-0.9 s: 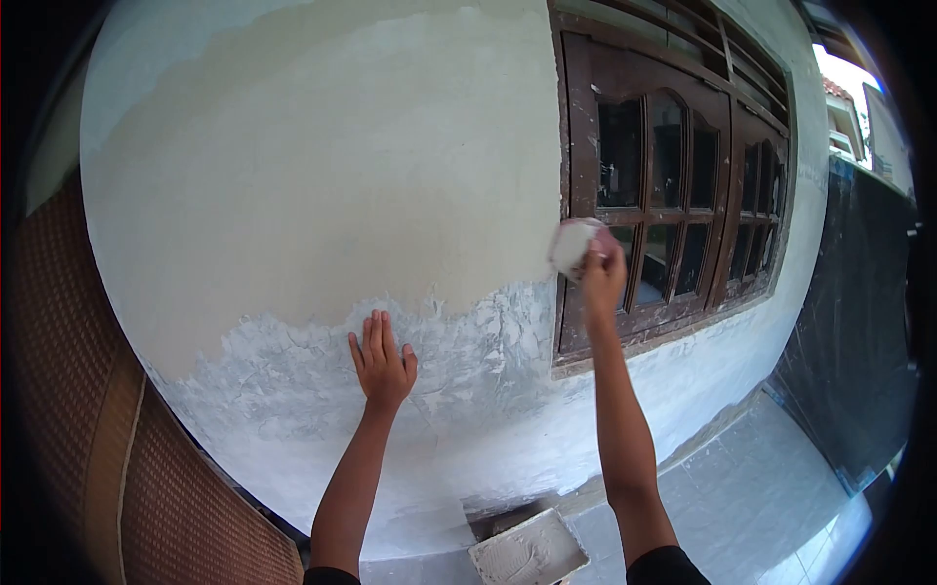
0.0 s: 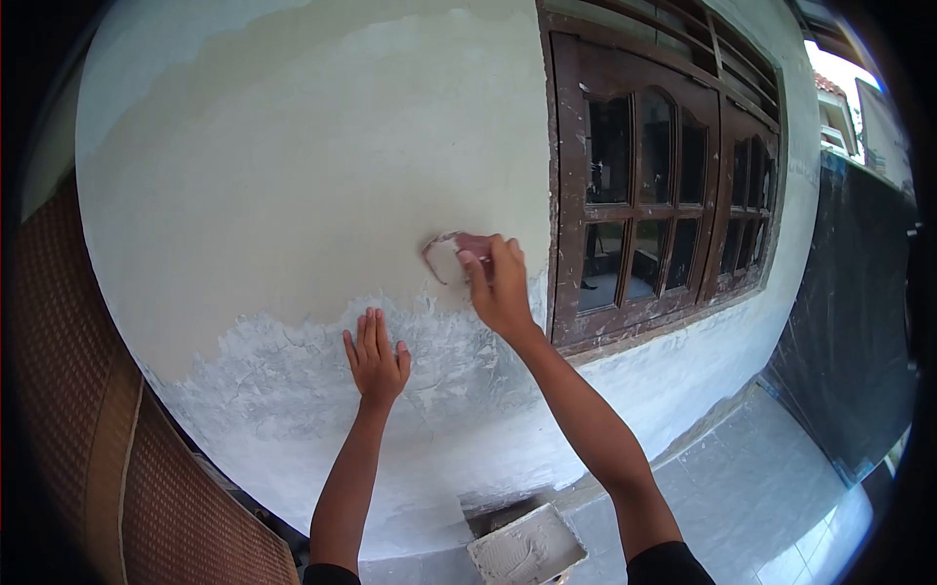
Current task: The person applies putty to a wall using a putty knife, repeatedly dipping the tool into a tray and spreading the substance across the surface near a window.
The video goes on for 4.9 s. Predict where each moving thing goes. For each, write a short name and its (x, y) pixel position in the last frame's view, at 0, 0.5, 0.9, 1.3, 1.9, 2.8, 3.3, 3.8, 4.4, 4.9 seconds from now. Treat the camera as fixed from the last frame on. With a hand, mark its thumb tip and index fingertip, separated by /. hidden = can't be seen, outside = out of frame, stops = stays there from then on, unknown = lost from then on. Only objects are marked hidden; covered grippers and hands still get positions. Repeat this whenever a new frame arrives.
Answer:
red putty scraper: (455, 257) (559, 278) (509, 386) (536, 486) (547, 552) (513, 564) (493, 579) (495, 580) (503, 583) (515, 569)
left hand: (397, 344)/(376, 314) (398, 344)/(378, 313) (425, 413)/(412, 383) (452, 504)/(446, 486) (482, 584)/(476, 576) outside outside outside outside/(486, 584) (474, 579)/(476, 572)
right hand: (480, 249)/(488, 240) (576, 276)/(574, 275) (520, 379)/(519, 376) (546, 480)/(545, 479) (550, 548)/(554, 545) (509, 568)/(510, 568) (493, 580)/(496, 580) (497, 577)/(501, 577) (507, 576)/(510, 577) (520, 562)/(515, 561)

